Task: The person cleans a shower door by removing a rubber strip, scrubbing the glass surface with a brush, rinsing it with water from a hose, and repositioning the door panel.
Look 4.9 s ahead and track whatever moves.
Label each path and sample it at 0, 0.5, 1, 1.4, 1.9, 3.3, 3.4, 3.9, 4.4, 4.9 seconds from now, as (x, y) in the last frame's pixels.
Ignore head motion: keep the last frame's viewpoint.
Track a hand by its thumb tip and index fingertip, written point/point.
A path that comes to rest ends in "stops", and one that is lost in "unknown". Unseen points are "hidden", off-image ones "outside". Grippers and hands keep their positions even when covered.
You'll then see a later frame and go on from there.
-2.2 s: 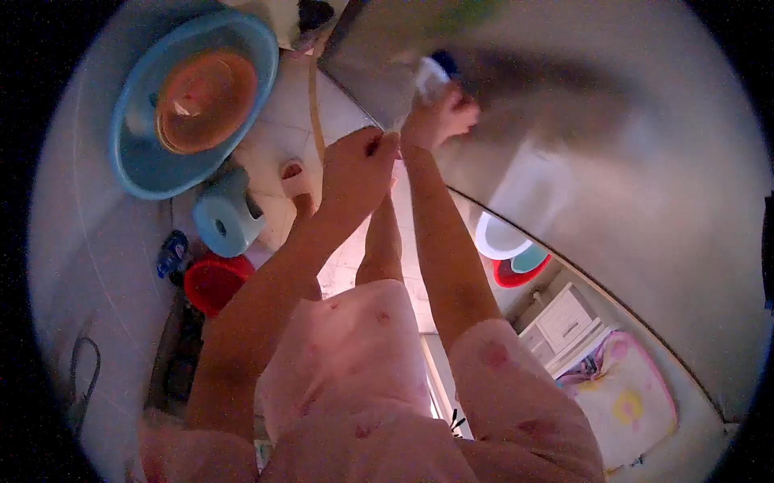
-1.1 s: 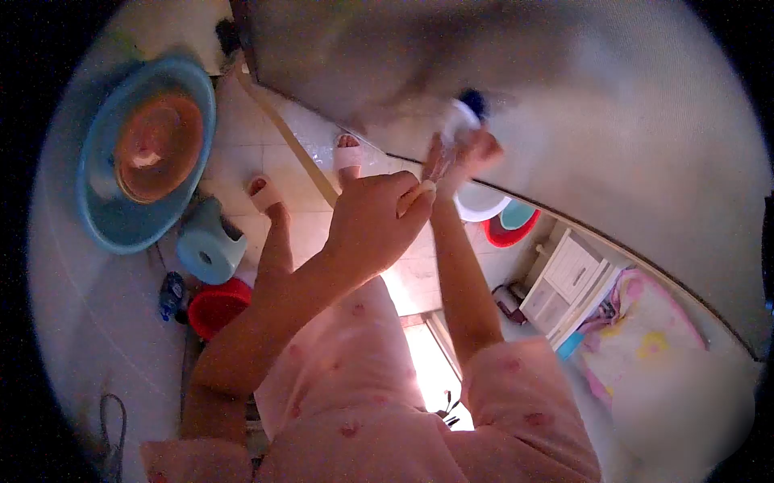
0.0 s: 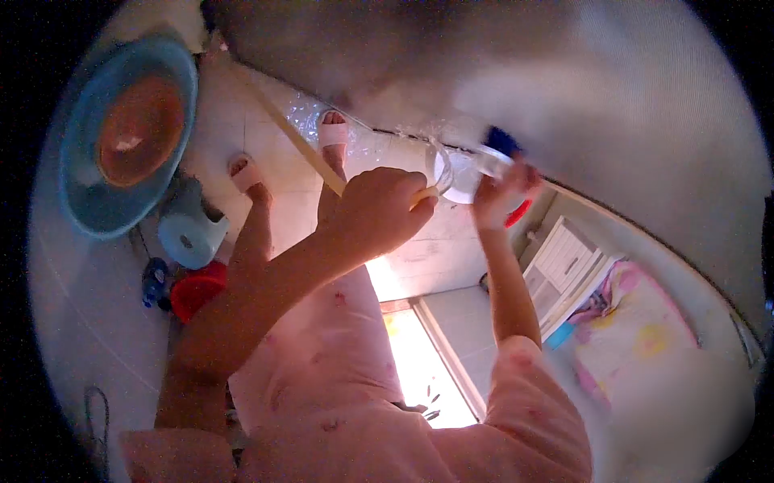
white scrub brush with blue bristles: (496, 155) (360, 89) (299, 89) (421, 74) (263, 72) (240, 78) (221, 73) (234, 68) (224, 59) (227, 60)
yellowish rubber hose: (294, 136) (230, 150) (246, 134) (238, 136) (211, 131) (195, 123) (194, 126) (190, 130) (189, 126) (190, 124)
left hand: (432, 198)/(413, 200) (331, 186)/(323, 189) (310, 143)/(309, 145) (305, 137)/(307, 141) (245, 122)/(249, 125) (225, 110)/(227, 116) (220, 111)/(222, 116) (214, 118)/(216, 119) (211, 110)/(213, 113) (210, 104)/(213, 108)
right hand: (492, 163)/(516, 154) (357, 109)/(381, 96) (310, 96)/(318, 72) (394, 86)/(445, 79) (273, 79)/(276, 59) (244, 76)/(237, 77) (227, 73)/(220, 73) (236, 71)/(231, 66) (228, 60)/(224, 55) (233, 59)/(229, 56)

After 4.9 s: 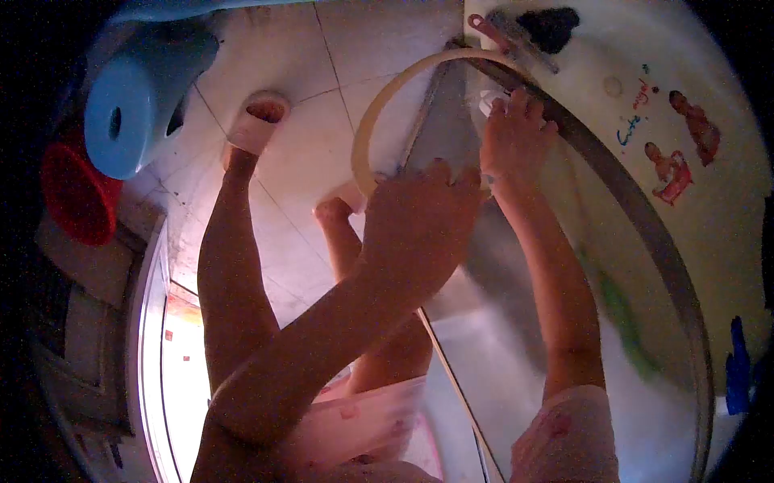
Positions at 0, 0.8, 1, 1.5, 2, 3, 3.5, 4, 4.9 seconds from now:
white scrub brush with blue bristles: (496, 105) (435, 112) (451, 69) (462, 108) (452, 71) (467, 140) (505, 169) (543, 138) (476, 118)
yellowish rubber hose: (387, 92) (383, 95) (387, 87) (386, 74) (395, 81) (369, 120) (456, 185) (499, 158) (470, 137)
left hand: (470, 202)/(454, 194) (441, 213)/(438, 196) (434, 213)/(434, 193) (450, 168)/(435, 173) (443, 171)/(431, 173) (323, 87)/(319, 90) (494, 274)/(484, 266) (517, 279)/(511, 271) (496, 249)/(488, 246)
right hand: (500, 124)/(502, 107) (426, 121)/(429, 112) (446, 95)/(449, 89) (461, 123)/(469, 108) (451, 94)/(453, 88) (441, 140)/(446, 130) (501, 185)/(507, 177) (539, 152)/(544, 140) (475, 126)/(480, 122)

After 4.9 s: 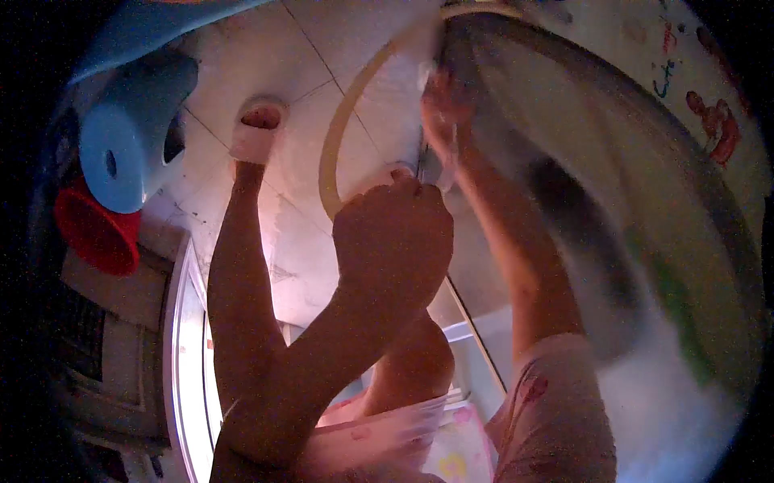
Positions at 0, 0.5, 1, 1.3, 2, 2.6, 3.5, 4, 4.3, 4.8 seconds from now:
white scrub brush with blue bristles: (431, 80) (425, 194) (428, 225) (459, 279) (482, 308) (497, 341) (469, 287) (455, 256) (436, 245) (525, 411)
yellowish rubber hose: (350, 99) (346, 135) (375, 186) (406, 210) (444, 234) (472, 271) (459, 271) (428, 210) (396, 209) (556, 405)
left hand: (419, 217)/(412, 215) (409, 253)/(403, 252) (407, 286)/(400, 286) (434, 311)/(426, 309) (450, 337)/(451, 331) (484, 357)/(481, 354) (465, 362)/(461, 359) (447, 316)/(443, 312) (420, 307)/(417, 304) (517, 438)/(516, 434)
right hand: (431, 89)/(436, 84) (413, 209)/(422, 188) (418, 240)/(425, 228) (454, 293)/(460, 281) (477, 326)/(481, 310) (490, 357)/(496, 342) (455, 296)/(459, 290) (438, 255)/(442, 249) (426, 241)/(429, 236) (512, 426)/(522, 418)

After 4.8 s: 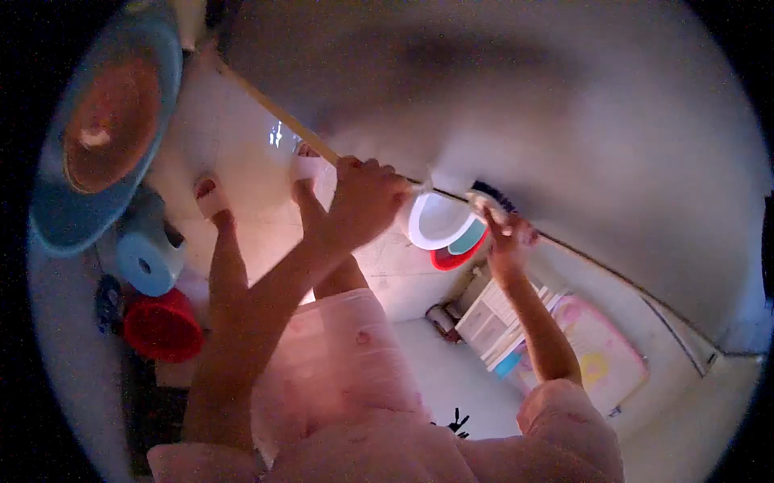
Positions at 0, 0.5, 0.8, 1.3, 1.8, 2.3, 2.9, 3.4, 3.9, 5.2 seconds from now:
white scrub brush with blue bristles: (490, 202) (469, 177) (457, 212) (440, 197) (462, 172) (490, 180) (456, 176) (637, 236) (447, 162) (356, 117)
yellowish rubber hose: (281, 116) (371, 154) (296, 141) (194, 104) (390, 185) (468, 229) (488, 231) (478, 221) (468, 212) (273, 100)
left hand: (403, 197)/(399, 195) (434, 209)/(426, 203) (334, 180)/(326, 177) (195, 113)/(180, 113) (431, 219)/(412, 212) (473, 238)/(453, 233) (494, 238)/(480, 234) (589, 257)/(574, 255) (475, 217)/(460, 214) (310, 153)/(293, 159)
right hand: (499, 232)/(492, 211) (459, 202)/(469, 182) (451, 228)/(458, 212) (425, 215)/(443, 198) (459, 166)/(465, 192) (494, 174)/(489, 198) (458, 171)/(460, 193) (634, 225)/(629, 249) (452, 157)/(458, 171) (354, 107)/(353, 114)

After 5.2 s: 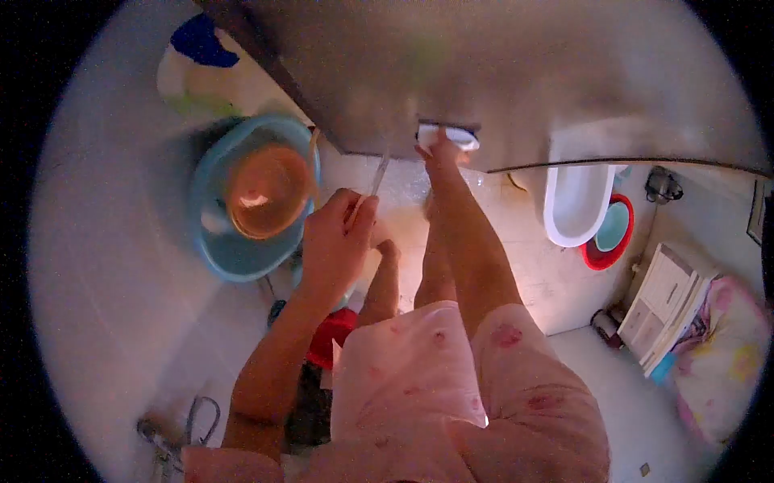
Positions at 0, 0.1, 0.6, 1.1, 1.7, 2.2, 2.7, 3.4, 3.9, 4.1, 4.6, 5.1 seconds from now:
white scrub brush with blue bristles: (447, 136) (439, 122) (437, 134) (412, 124) (510, 152) (588, 202) hidden hidden hidden hidden hidden hidden
yellowish rubber hose: (316, 169) (314, 177) (338, 168) (410, 229) (427, 263) (327, 193) (296, 202) (263, 213) (362, 249) (417, 166) (444, 207) (443, 274)
metal-framed frosted glass shower door: (472, 66) (472, 66) (472, 66) (472, 66) (472, 66) (472, 66) (472, 66) (590, 54) (703, 273) (687, 257) (696, 328) (686, 324)
left hand: (373, 205)/(363, 214) (373, 211)/(363, 220) (385, 205)/(375, 211) (428, 229)/(417, 227) (449, 270)/(427, 266) (328, 192)/(343, 200) (320, 157)/(323, 150) (265, 215)/(270, 213) (362, 259)/(323, 207) (415, 177)/(400, 164) (431, 67)/(428, 47) outside
right hand: (438, 128)/(445, 134) (432, 110)/(447, 120) (430, 126)/(452, 134) (396, 116)/(426, 121) (473, 123)/(509, 129) (506, 162)/(552, 114) unknown

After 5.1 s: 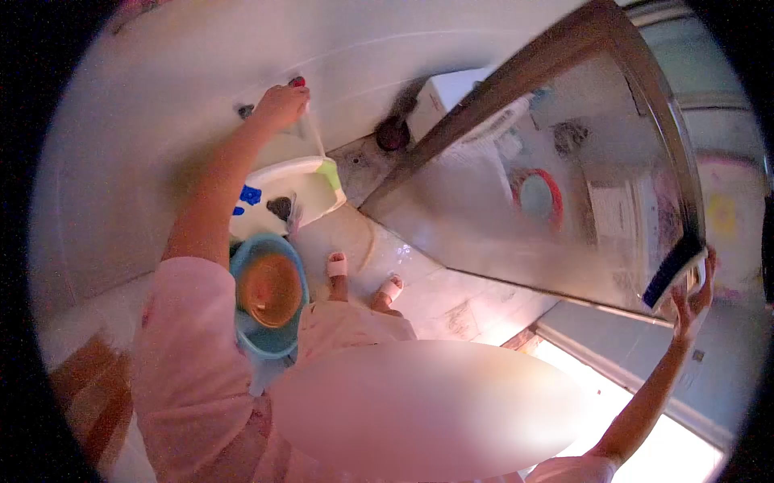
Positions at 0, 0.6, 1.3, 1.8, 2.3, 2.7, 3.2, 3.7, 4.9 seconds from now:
white scrub brush with blue bristles: (675, 275) (660, 268) (301, 237) (309, 248) hidden hidden hidden hidden hidden
yellowish rubber hose: (366, 248) (361, 231) stops
metal-framed frosted glass shower door: (544, 187) (569, 196) (549, 192) (586, 235) (591, 268) (602, 311) (614, 336) (613, 349) (600, 305)
left hand: (300, 103)/(299, 101) (641, 304)/(653, 264) (307, 253)/(302, 248) (359, 175)/(354, 144) (705, 195)/(685, 138) (661, 287)/(642, 270) (636, 312)/(630, 301) (628, 323)/(629, 308) (699, 320)/(670, 283)
right hand: (675, 287)/(705, 250) (656, 275)/(675, 244) (704, 248)/(714, 225) (706, 259)/(719, 241) (704, 284)/(718, 273) (684, 346)/(697, 342) (683, 354)/(697, 352) (681, 365)/(694, 366) (627, 287)/(636, 295)

